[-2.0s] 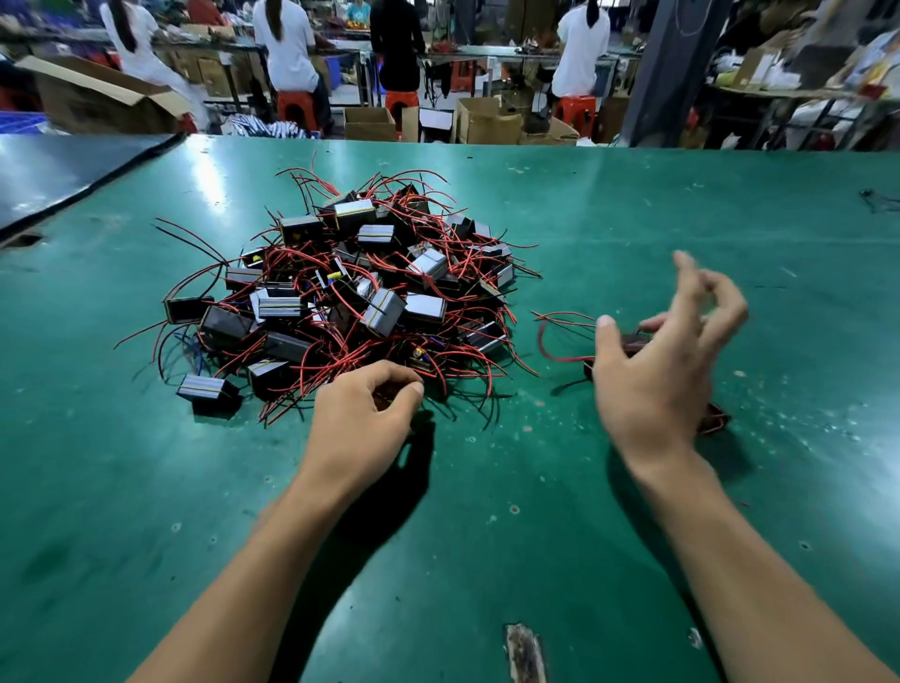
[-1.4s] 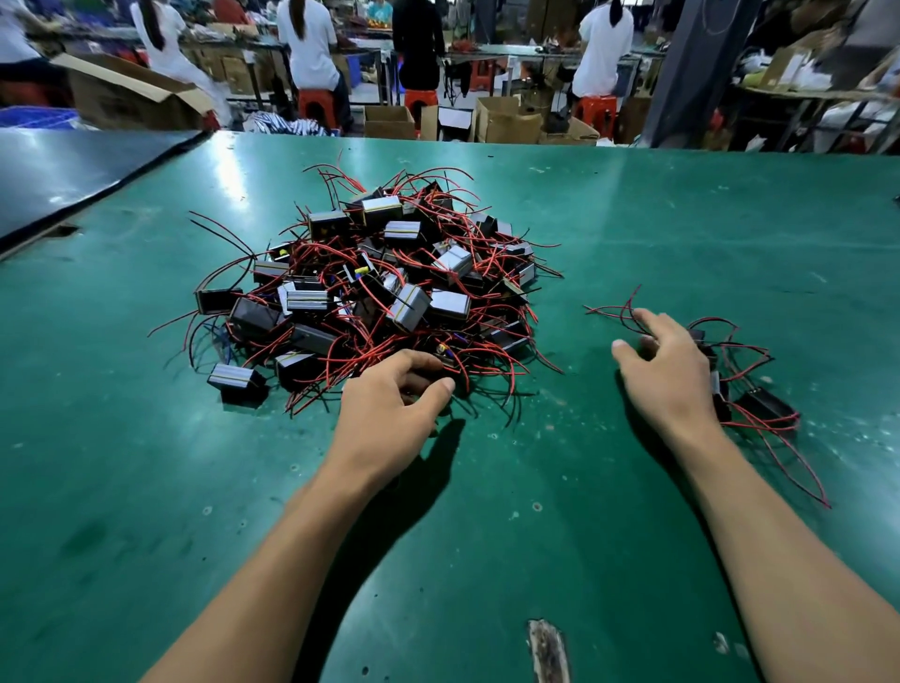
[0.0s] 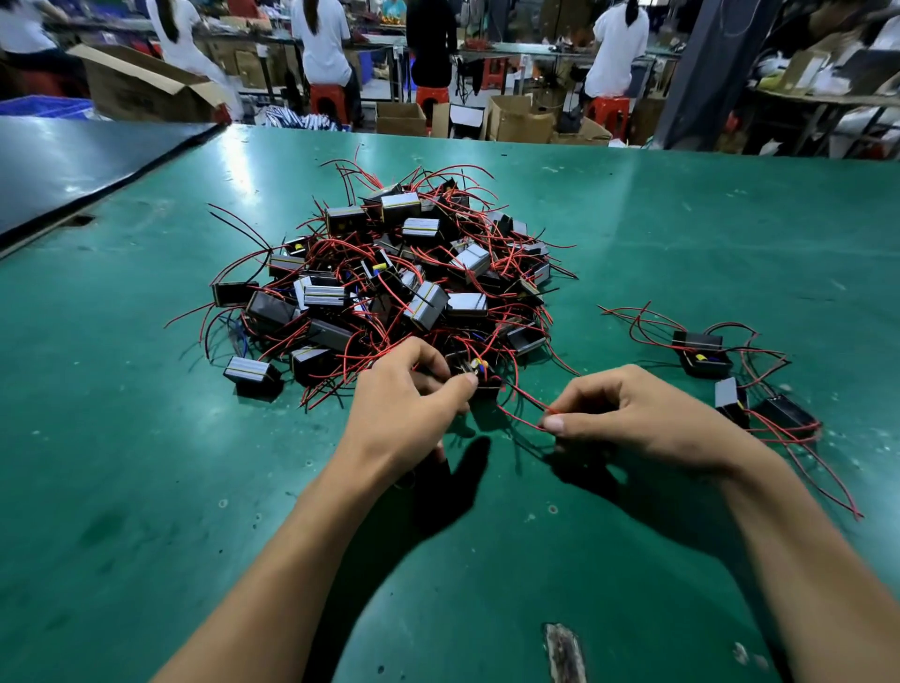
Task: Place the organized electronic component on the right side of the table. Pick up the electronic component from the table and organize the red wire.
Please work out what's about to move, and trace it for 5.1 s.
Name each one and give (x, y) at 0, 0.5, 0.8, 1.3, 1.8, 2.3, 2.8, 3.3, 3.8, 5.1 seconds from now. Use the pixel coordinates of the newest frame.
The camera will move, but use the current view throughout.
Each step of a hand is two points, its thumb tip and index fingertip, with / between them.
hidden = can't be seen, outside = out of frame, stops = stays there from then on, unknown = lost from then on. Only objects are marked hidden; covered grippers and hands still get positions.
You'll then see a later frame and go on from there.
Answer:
black box component with red wires: (481, 376) (529, 471) (569, 452) (605, 443) (605, 443) (605, 443) (618, 412) (634, 375) (588, 456) hidden
black box component with red wires: hidden (465, 388) (480, 394) (502, 396) (488, 449) (485, 461) (491, 458) (499, 452) (511, 465) (501, 453)
left hand: (469, 374)/(449, 381) (471, 400)/(461, 371) (484, 407)/(477, 371) (496, 379)/(491, 387) (493, 405)/(487, 421) (475, 423)/(466, 418) (491, 471)/(505, 429) (511, 466)/(508, 427) (494, 446)/(508, 426) (505, 428)/(487, 441)
right hand: (548, 430)/(552, 439) (623, 456)/(616, 476) (604, 362)/(607, 393) (597, 376)/(613, 365) (575, 375)/(580, 361) (628, 341)/(642, 341) (545, 423)/(569, 419) (633, 359)/(633, 360) (615, 439)/(594, 434) (537, 473)/(495, 467)

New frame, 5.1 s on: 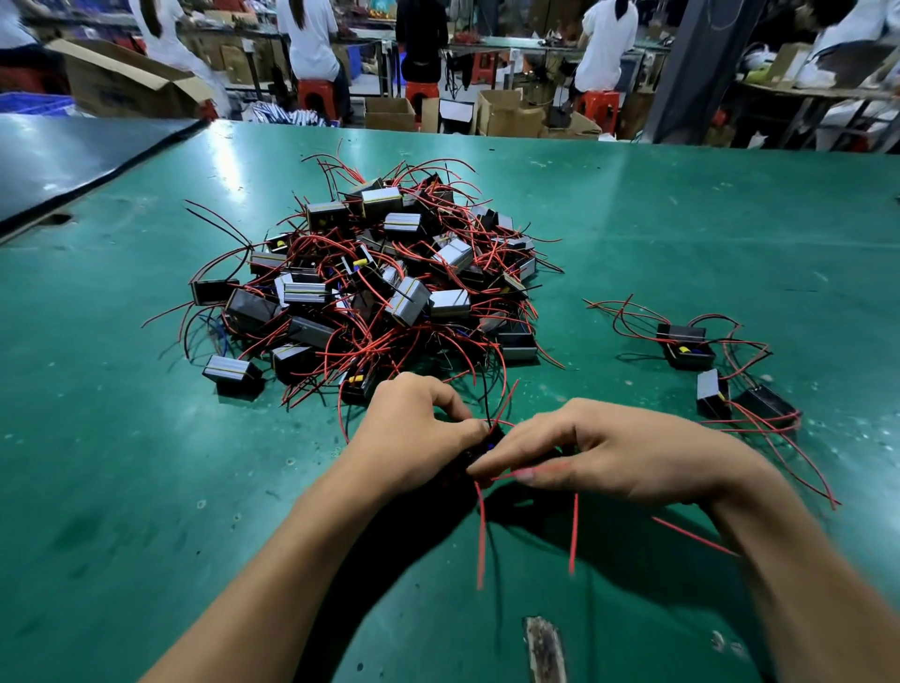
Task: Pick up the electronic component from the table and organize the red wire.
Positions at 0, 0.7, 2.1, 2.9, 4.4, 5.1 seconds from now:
black box component with red wires: hidden (561, 477) (551, 467) (539, 444) (517, 429) (549, 441)
black box component with red wires: (482, 448) (497, 459) (490, 433) (493, 445) (483, 452) (467, 446)
left hand: (487, 423)/(468, 436) (499, 468)/(493, 444) (423, 442)/(445, 429) (462, 433)/(466, 400) (492, 483)/(493, 415) (497, 469)/(462, 420)
right hand: (517, 467)/(475, 461) (530, 442)/(530, 429) (503, 432)/(504, 418) (557, 468)/(561, 445) (518, 441)/(506, 414) (537, 424)/(541, 426)

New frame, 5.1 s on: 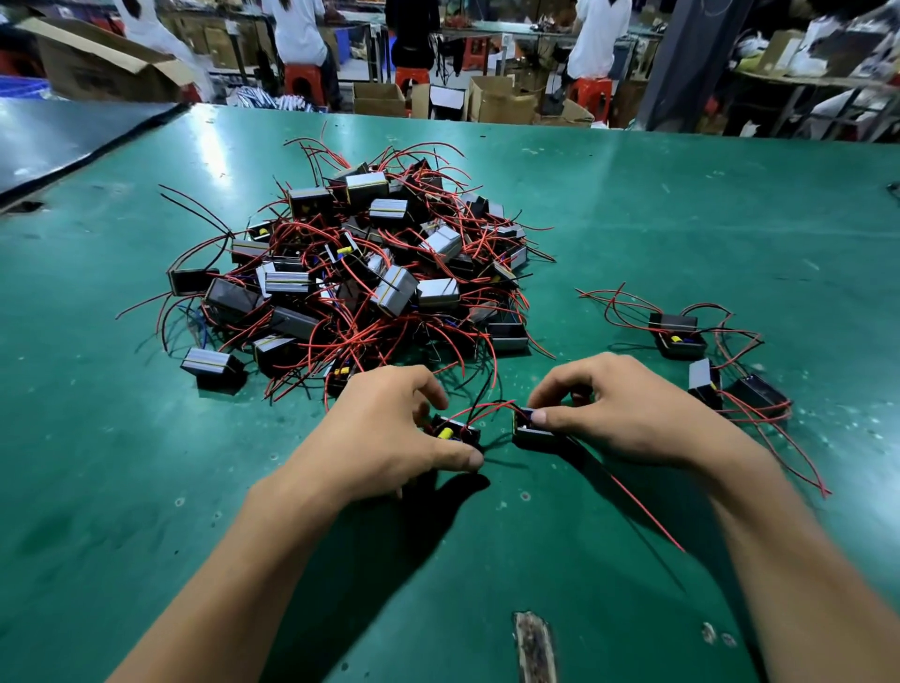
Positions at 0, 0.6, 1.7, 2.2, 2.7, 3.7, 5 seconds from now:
left hand: (485, 460)/(450, 411) (465, 426)/(453, 412) (485, 418)/(472, 404) (486, 395)/(478, 392) (480, 375)/(477, 370) (481, 368)/(486, 362) (484, 358)/(487, 361)
right hand: (527, 414)/(530, 416) (537, 413)/(532, 398) (530, 378)/(524, 377) (505, 379)/(522, 386) (492, 393)/(507, 398) (492, 385)/(486, 380) (497, 343)/(493, 365)

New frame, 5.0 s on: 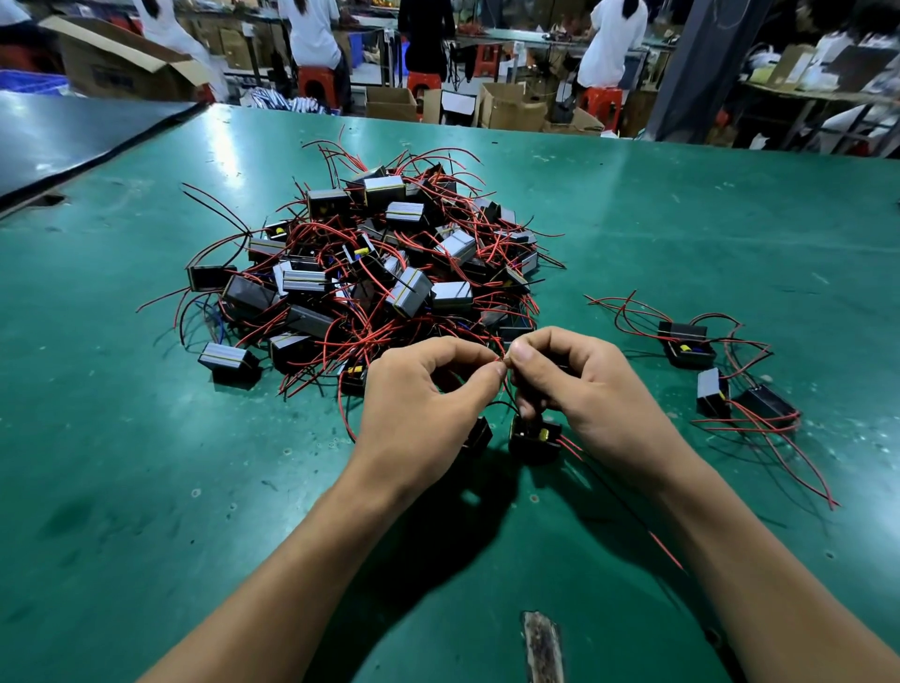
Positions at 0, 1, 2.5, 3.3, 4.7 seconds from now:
black box component with red wires: (536, 439) (533, 440) (542, 440) (544, 440) (563, 441)
black box component with red wires: (475, 435) (460, 443) (460, 441) hidden (453, 446)
left hand: (498, 362)/(501, 365) (487, 377)/(488, 372) (488, 385)/(488, 378) (492, 393)/(493, 387) (484, 385)/(485, 370)
right hand: (511, 348)/(507, 369) (504, 371)/(494, 352) (501, 379)/(491, 358) (503, 385)/(510, 405) (527, 365)/(523, 380)

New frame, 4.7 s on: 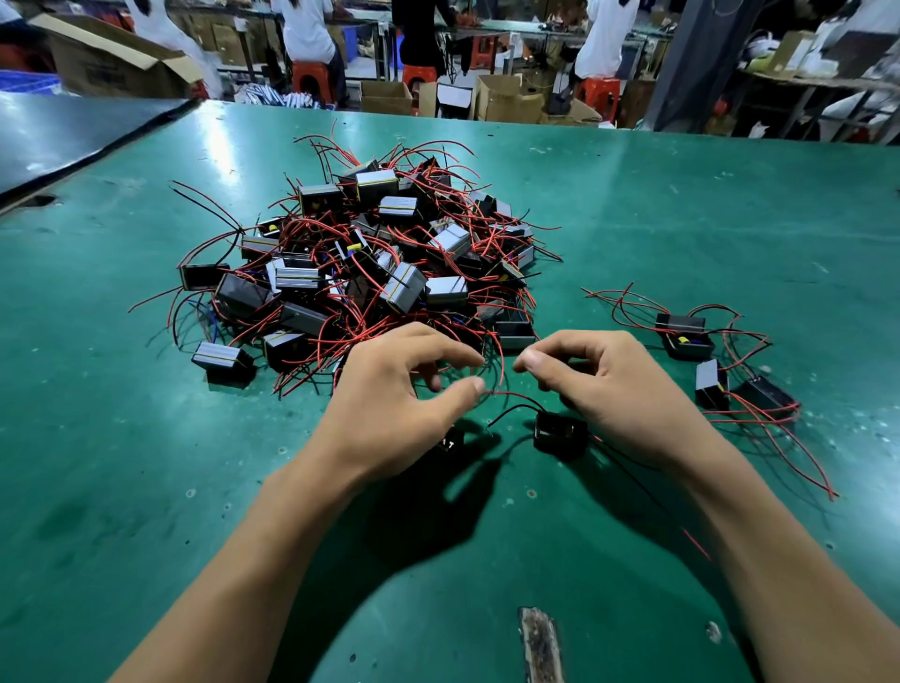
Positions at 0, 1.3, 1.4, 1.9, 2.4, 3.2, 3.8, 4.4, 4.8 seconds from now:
black box component with red wires: (560, 434) (555, 434) (555, 434) (549, 435) (543, 432) (545, 437) (531, 465) stops
left hand: (479, 379)/(480, 364) (467, 381)/(484, 378) (469, 382)/(484, 380) (489, 408)/(472, 394) (487, 409)/(464, 399) (480, 388)/(484, 398) (478, 387)/(481, 383) (474, 380)/(475, 376) (483, 377)/(481, 378)
right hand: (523, 358)/(519, 373) (509, 397)/(510, 385) (515, 393)/(508, 392) (501, 394)/(486, 396) (491, 397)/(494, 399) (514, 380)/(504, 366) (494, 382)/(488, 385) (493, 383)/(487, 388) (491, 384)/(481, 388)

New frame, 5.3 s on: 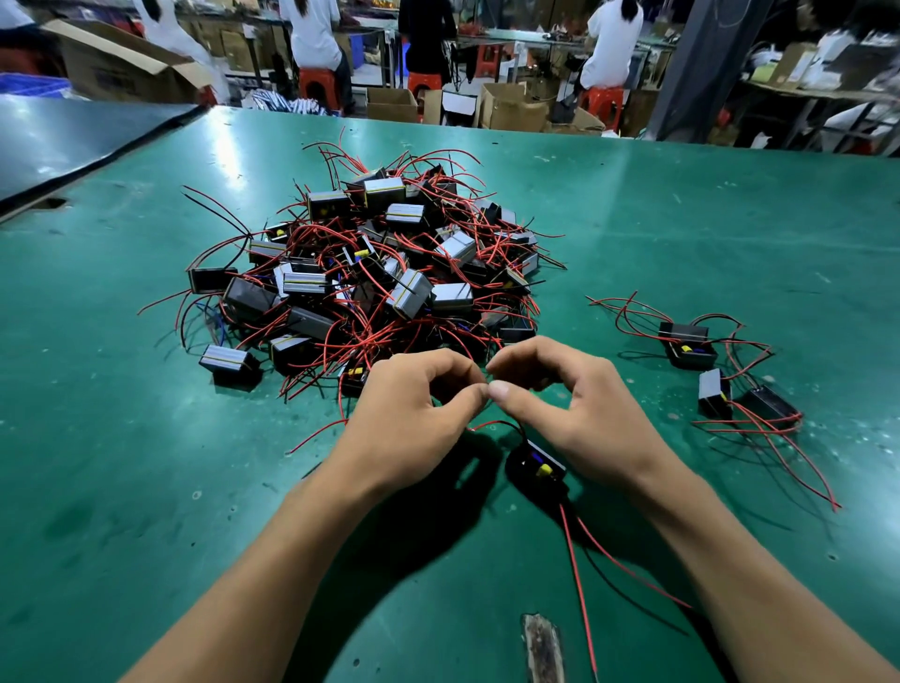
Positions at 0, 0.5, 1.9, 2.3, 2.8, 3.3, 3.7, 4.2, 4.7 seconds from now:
right hand: (485, 393)/(490, 382) (490, 374)/(498, 399) (489, 394)/(488, 380) (492, 391)/(496, 395) (490, 384)/(495, 403) (485, 393)/(487, 378) (489, 396)/(483, 379) (488, 377)/(493, 390) (492, 386)/(492, 379)

